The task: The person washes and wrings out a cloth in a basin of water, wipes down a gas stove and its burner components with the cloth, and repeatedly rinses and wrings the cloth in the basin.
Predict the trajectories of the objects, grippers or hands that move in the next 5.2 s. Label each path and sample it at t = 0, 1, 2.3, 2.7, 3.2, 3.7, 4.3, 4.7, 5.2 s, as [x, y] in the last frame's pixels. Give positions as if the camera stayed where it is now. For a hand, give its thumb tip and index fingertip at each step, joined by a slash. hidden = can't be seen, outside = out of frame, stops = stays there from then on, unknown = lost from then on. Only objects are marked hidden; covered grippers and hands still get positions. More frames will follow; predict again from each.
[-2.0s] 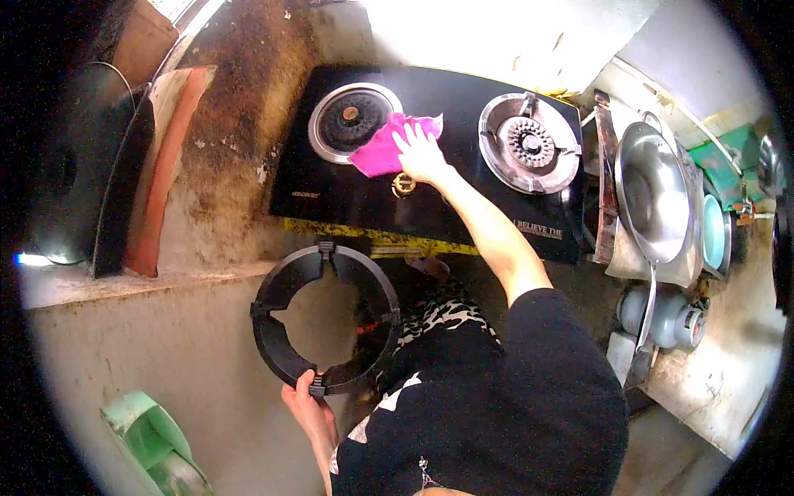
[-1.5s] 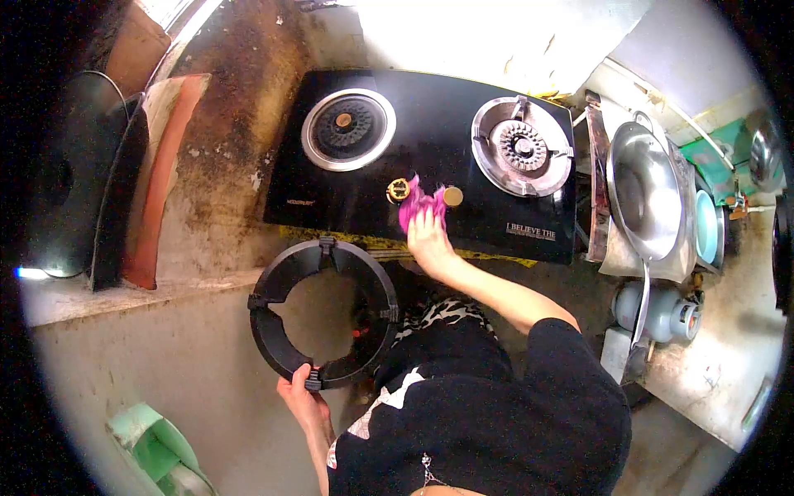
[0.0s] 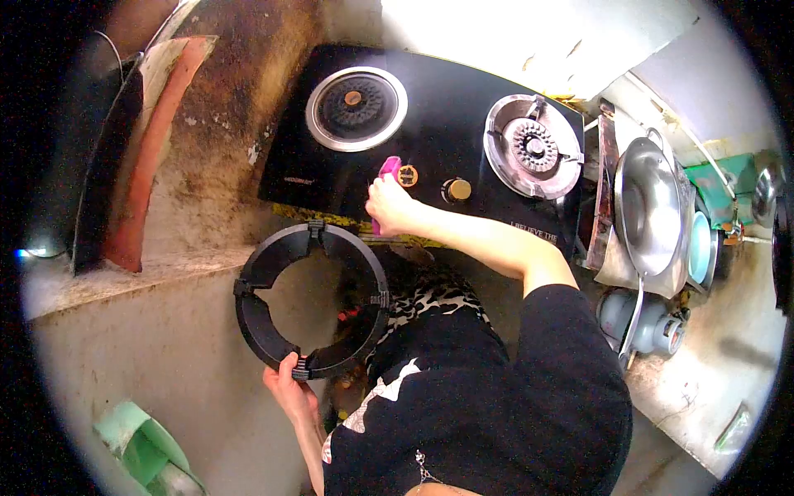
magenta cleaning cloth: [387, 180] [391, 167] [440, 188] [445, 146] [476, 179] [420, 194] [313, 260] [255, 197] [437, 232]
black burner pan support ring: [311, 300] [308, 279] [357, 100] stops
left hand: [290, 355]/[287, 353] [281, 333]/[276, 330] [325, 165]/[334, 169] [314, 267]/[322, 266] [303, 333]/[310, 331] [304, 357]/[311, 355] [307, 376]/[311, 371] [322, 393]/[327, 390] [315, 347]/[320, 346]
right hand: [384, 224]/[386, 210] [397, 158]/[408, 158] [451, 177]/[455, 174] [454, 117]/[462, 113] [486, 192]/[492, 183] [410, 202]/[414, 199] [320, 246]/[315, 251] [269, 200]/[265, 195] [459, 232]/[451, 226]

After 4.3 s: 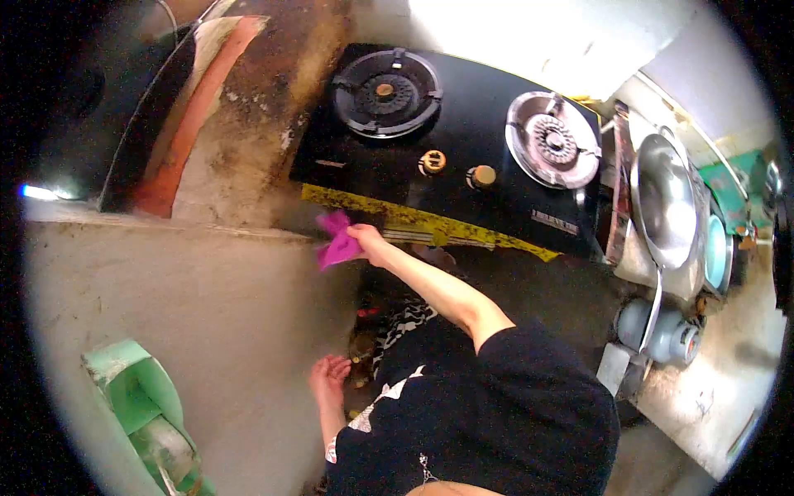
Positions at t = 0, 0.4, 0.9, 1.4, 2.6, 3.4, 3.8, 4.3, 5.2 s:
magenta cleaning cloth: [339, 241] [285, 177] [461, 217] [539, 255] [340, 151] [611, 360] [666, 351] [718, 318] [710, 253]
left hand: [322, 359]/[327, 355] [335, 379]/[341, 377] [332, 330]/[338, 329] [342, 317]/[347, 316] [328, 352]/[333, 351] [517, 303]/[516, 304] [657, 286]/[648, 282] [691, 249]/[689, 241] [737, 265]/[731, 262]
right hand: [347, 227]/[341, 232] [299, 180]/[295, 176] [483, 218]/[475, 213] [552, 247]/[543, 241] [352, 176]/[342, 165] [624, 351]/[620, 350] [675, 356]/[672, 348] [725, 323]/[727, 311] [708, 249]/[714, 239]

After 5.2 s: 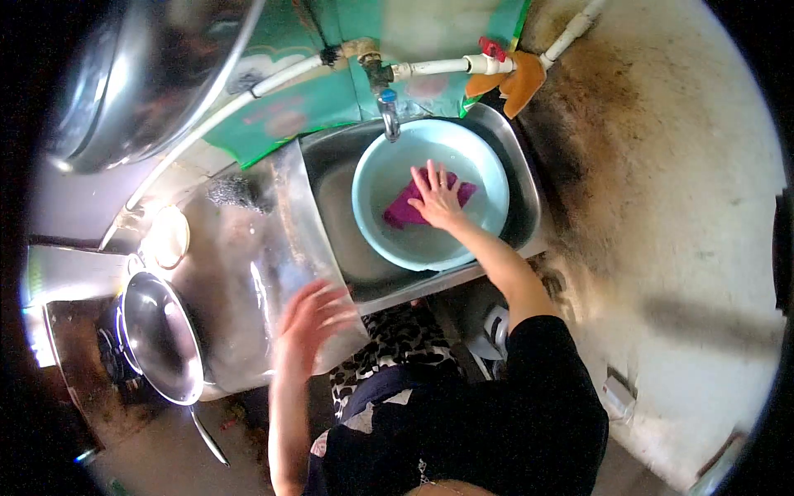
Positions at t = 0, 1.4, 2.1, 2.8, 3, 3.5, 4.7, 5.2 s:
magenta cleaning cloth: [424, 200] [411, 207] [405, 207] [399, 210] [411, 202] [414, 207] [406, 202] [402, 211]
left hand: [310, 297]/[323, 283] [402, 191]/[417, 190] [401, 199]/[414, 202] [400, 192]/[415, 198] [410, 211]/[410, 202] [402, 196]/[417, 202] [405, 204]/[409, 201] [394, 193]/[410, 201]
right hand: [411, 200]/[416, 170] [413, 188]/[417, 190] [387, 203]/[395, 201] [388, 189]/[395, 202] [408, 176]/[419, 175] [408, 174]/[415, 174] [407, 176]/[413, 190] [395, 192]/[398, 191]

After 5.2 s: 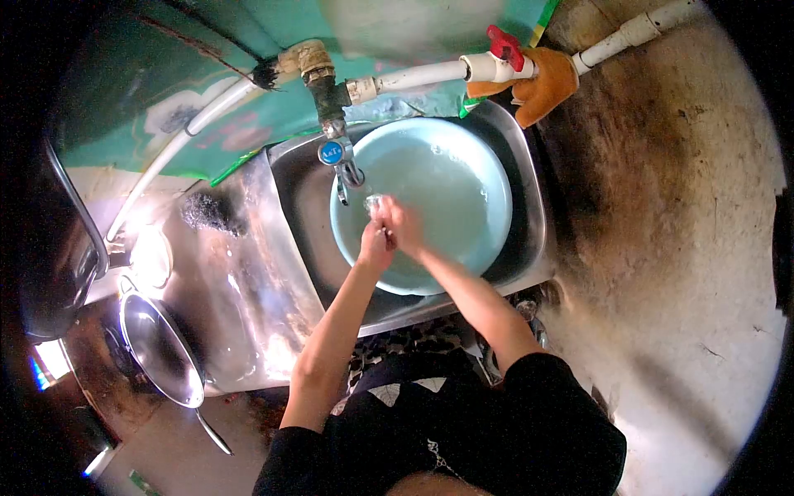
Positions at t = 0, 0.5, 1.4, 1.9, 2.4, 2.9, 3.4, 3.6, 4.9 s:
magenta cleaning cloth: [386, 228] [385, 213] [397, 218] [401, 212] [405, 207] [396, 214] [423, 226] [416, 221] [373, 277]
left hand: [378, 206]/[396, 216] [380, 192]/[396, 197] [382, 209]/[394, 206] [384, 204]/[401, 204] [382, 207]/[381, 207] [404, 197]/[421, 202] [412, 206]/[441, 212] [410, 214]/[417, 217] [372, 300]/[376, 276]
right hand: [378, 208]/[382, 204] [378, 223]/[386, 210] [392, 176]/[403, 185] [381, 201]/[389, 198] [408, 219]/[388, 194] [412, 236]/[409, 221] [428, 203]/[405, 192] [411, 197]/[384, 213] [374, 267]/[374, 248]

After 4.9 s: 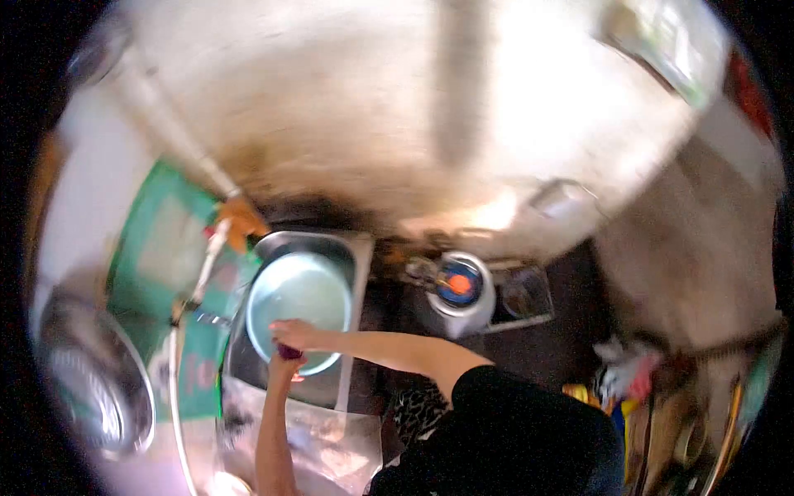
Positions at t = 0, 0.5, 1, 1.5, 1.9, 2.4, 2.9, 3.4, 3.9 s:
magenta cleaning cloth: [289, 350] [531, 295] [656, 244] [638, 176] [627, 132] [565, 86] [529, 65] [518, 55] [565, 77]
left hand: [306, 361]/[298, 351] [520, 279]/[522, 280] [636, 259]/[633, 269] [647, 175]/[639, 175] [630, 133]/[622, 133] [568, 79]/[558, 79] [526, 63]/[516, 66] [509, 54]/[503, 58] [557, 75]/[554, 76]
right hand: [273, 340]/[273, 338] [536, 294]/[529, 290] [669, 229]/[664, 226] [660, 175]/[652, 165] [644, 99]/[635, 107] [573, 55]/[568, 57] [520, 60]/[513, 58] [516, 54]/[506, 55] [547, 84]/[546, 87]

